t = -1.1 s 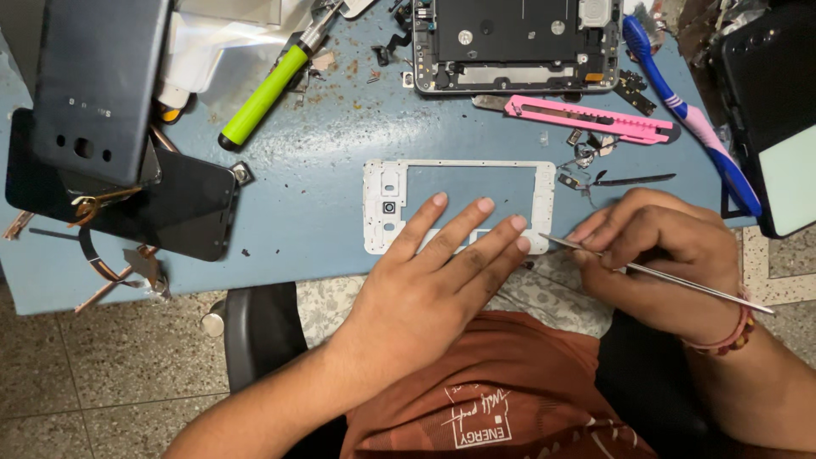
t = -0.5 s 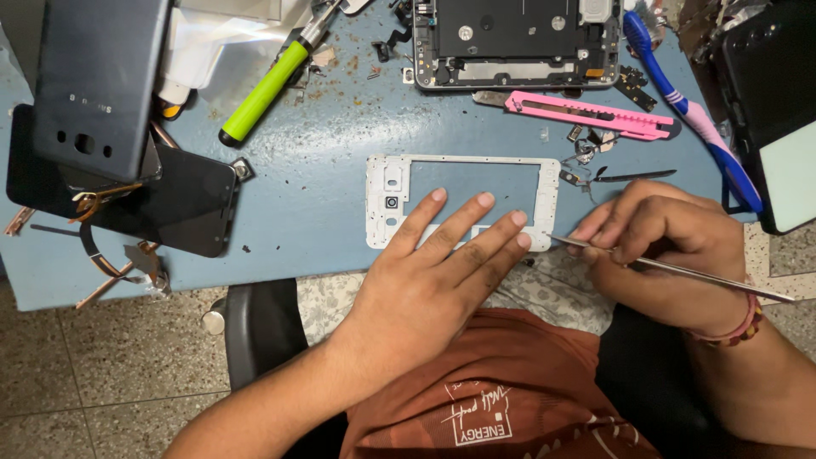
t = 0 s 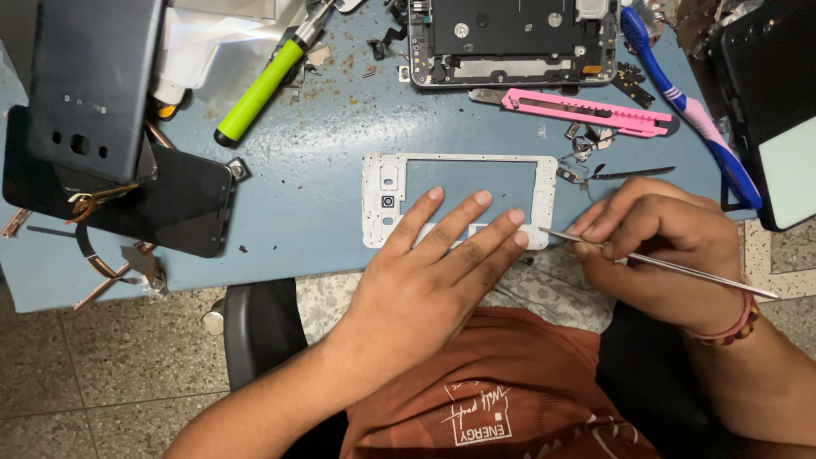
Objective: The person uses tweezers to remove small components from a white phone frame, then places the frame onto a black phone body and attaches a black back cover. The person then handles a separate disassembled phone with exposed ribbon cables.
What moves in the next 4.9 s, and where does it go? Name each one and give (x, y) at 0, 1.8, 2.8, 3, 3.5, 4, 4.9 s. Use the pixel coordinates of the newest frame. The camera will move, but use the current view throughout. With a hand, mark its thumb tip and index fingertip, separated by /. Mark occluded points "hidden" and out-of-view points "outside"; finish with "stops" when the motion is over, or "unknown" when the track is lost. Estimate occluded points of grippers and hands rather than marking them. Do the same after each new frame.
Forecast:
white phone frame: (459, 201) (440, 187) (480, 196) (465, 190) (469, 198) stops
metal tweezers: (658, 263) hidden (584, 135) (568, 141) (573, 152) (555, 198) (635, 229)
small black camera gasket: (388, 201) (360, 173) (436, 122) (415, 114) (415, 133) stops
left hand: (482, 281)/(517, 238) (467, 258)/(488, 233) (458, 285)/(474, 269) (443, 246)/(458, 225) (436, 232)/(451, 196) (440, 232)/(456, 199) (435, 236)/(453, 197)
right hand: (585, 251)/(620, 260) (706, 189)/(722, 170) (507, 152)/(533, 141) (494, 145)/(516, 141) (496, 164)/(522, 160) (475, 182)/(503, 186) (597, 145)/(601, 120)

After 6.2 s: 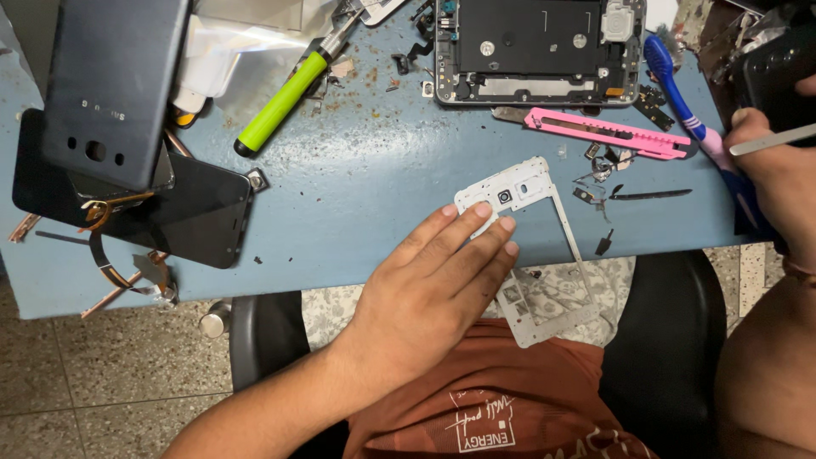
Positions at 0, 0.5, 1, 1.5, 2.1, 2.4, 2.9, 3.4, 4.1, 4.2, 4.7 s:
metal tweezers: (788, 135) (717, 187) (617, 259) (606, 250) (592, 282) (609, 270) (611, 256) (588, 288) (577, 295) stops
left hand: (489, 282)/(510, 246) (489, 270)/(506, 237) (494, 274)/(509, 246) (494, 279)/(508, 249) (494, 285)/(513, 253) (494, 287)/(509, 254) (495, 283)/(512, 252) (497, 289)/(515, 259) stops
right hand: (722, 127)/(722, 151) (748, 192)/(704, 166) (550, 245)/(573, 232) (544, 243)/(564, 230) (526, 257)/(552, 245) (539, 250)/(557, 241) (541, 243)/(558, 233) (522, 265)/(550, 251) (518, 267)/(543, 262) (520, 265)/(543, 261) (520, 258)/(549, 253)

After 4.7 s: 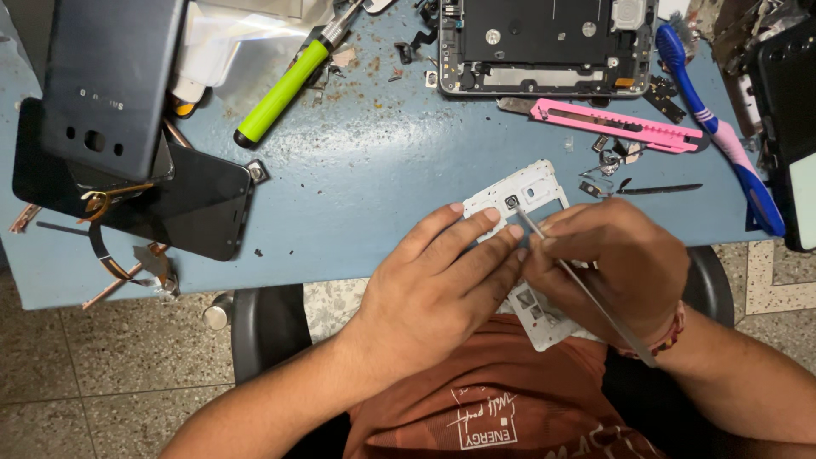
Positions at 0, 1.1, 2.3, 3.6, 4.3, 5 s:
white phone frame: (535, 255) (531, 248) (540, 255) (541, 253) (559, 230) (575, 185)
metal tweezers: (587, 288) (638, 228) (610, 272) (633, 266) (667, 335) (661, 292)
small black camera gasket: (511, 201) (511, 201) (511, 201) (511, 201) (494, 201) (500, 206)
left hand: (503, 282)/(515, 257) (501, 275)/(517, 246) (506, 280)/(528, 250) (506, 285)/(527, 251) (510, 272)/(532, 237) (518, 261)/(483, 208)
right hand: (524, 253)/(555, 248) (555, 225)/(575, 217) (538, 242)/(568, 239) (555, 245)/(583, 234) (589, 324)/(604, 316) (581, 289)/(602, 275)

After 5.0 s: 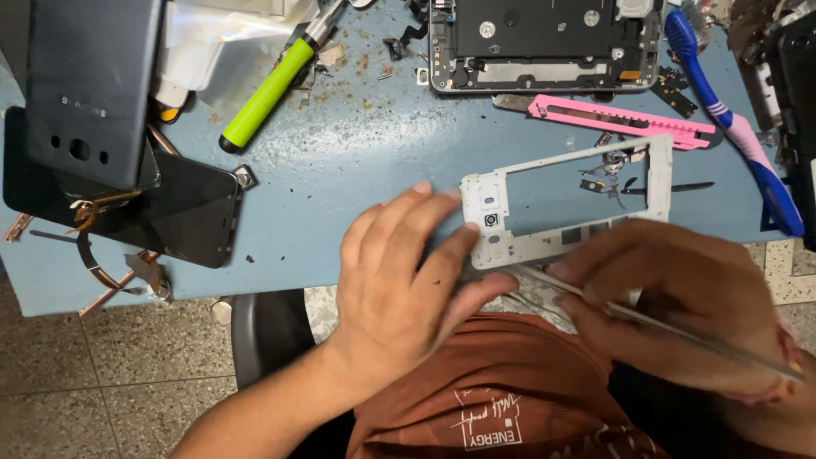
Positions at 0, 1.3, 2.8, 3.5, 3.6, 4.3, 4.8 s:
white phone frame: (567, 204) (558, 216) stops
metal tweezers: (660, 323) (605, 274) (579, 308) (584, 322) (580, 319) (585, 301) (576, 308)
small black camera gasket: (491, 221) (479, 231) (490, 225) (484, 240) (483, 240) (489, 225) hidden
left hand: (506, 284)/(468, 229) (489, 286)/(454, 198) (493, 286)/(455, 198) stops
right hand: (575, 315)/(597, 301) (530, 262)/(555, 264) (522, 278)/(547, 278) (518, 279)/(554, 283) (517, 278)/(553, 282) (520, 266)/(555, 263) (517, 282)/(547, 279)

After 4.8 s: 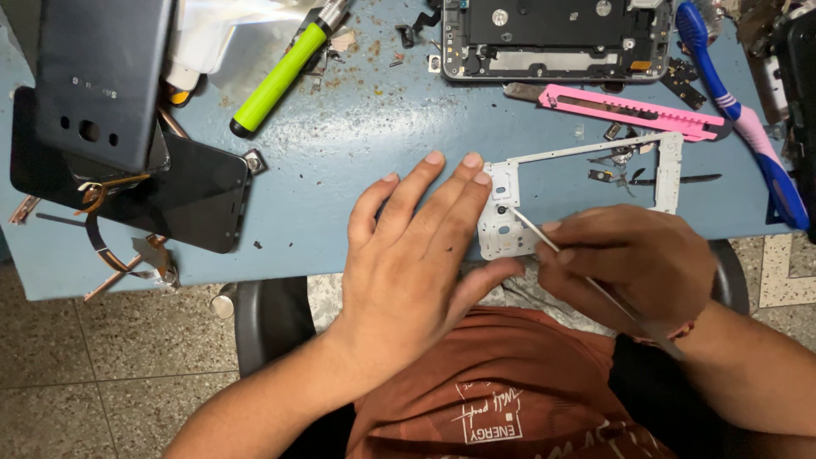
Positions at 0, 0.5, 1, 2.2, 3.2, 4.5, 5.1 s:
white phone frame: (579, 196) (577, 198) (577, 198) (584, 195) (590, 207) (596, 234) (586, 234)
metal tweezers: (595, 284) (584, 294) (617, 295) outside outside (701, 286) (650, 295)
left hand: (511, 269)/(478, 177) (469, 254)/(478, 228) (449, 242)/(465, 218) (472, 239)/(484, 201) (474, 256)/(495, 199) (500, 290)/(512, 244) (492, 268)/(504, 245)
right hand: (535, 261)/(568, 256) (520, 276)/(559, 278) (556, 278)/(594, 267) (752, 129)/(763, 111) (762, 125)/(768, 106) (683, 267)/(686, 255) (564, 293)/(609, 293)

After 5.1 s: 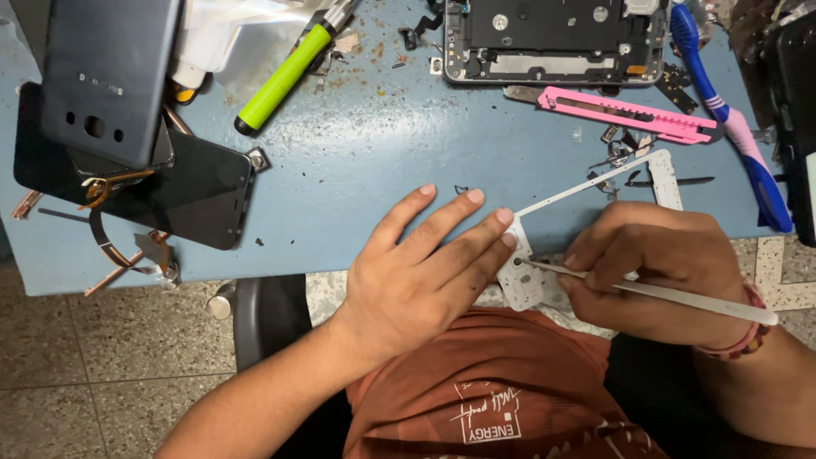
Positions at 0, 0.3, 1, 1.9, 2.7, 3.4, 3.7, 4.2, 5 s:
white phone frame: (588, 229) (592, 230) (590, 225) (534, 167) (507, 178) (517, 180) (518, 180) (516, 170) (524, 163)
metal tweezers: (650, 289) (643, 297) (673, 295) hidden hidden hidden hidden (473, 350) (601, 213)
left hand: (496, 262)/(508, 240) (499, 263)/(511, 241) (497, 260)/(510, 237) (469, 243)/(408, 152) (422, 241)/(396, 170) (431, 244)/(409, 180) (431, 246)/(417, 185) (435, 240)/(426, 192) (456, 245)/(451, 180)
right hand: (565, 288)/(610, 288) (562, 291)/(606, 292) (585, 282)/(629, 281) (524, 318)/(500, 310) (460, 246)/(450, 231) (444, 247)/(434, 231) (446, 248)/(435, 232) (494, 341)/(486, 326) (559, 190)/(557, 165)

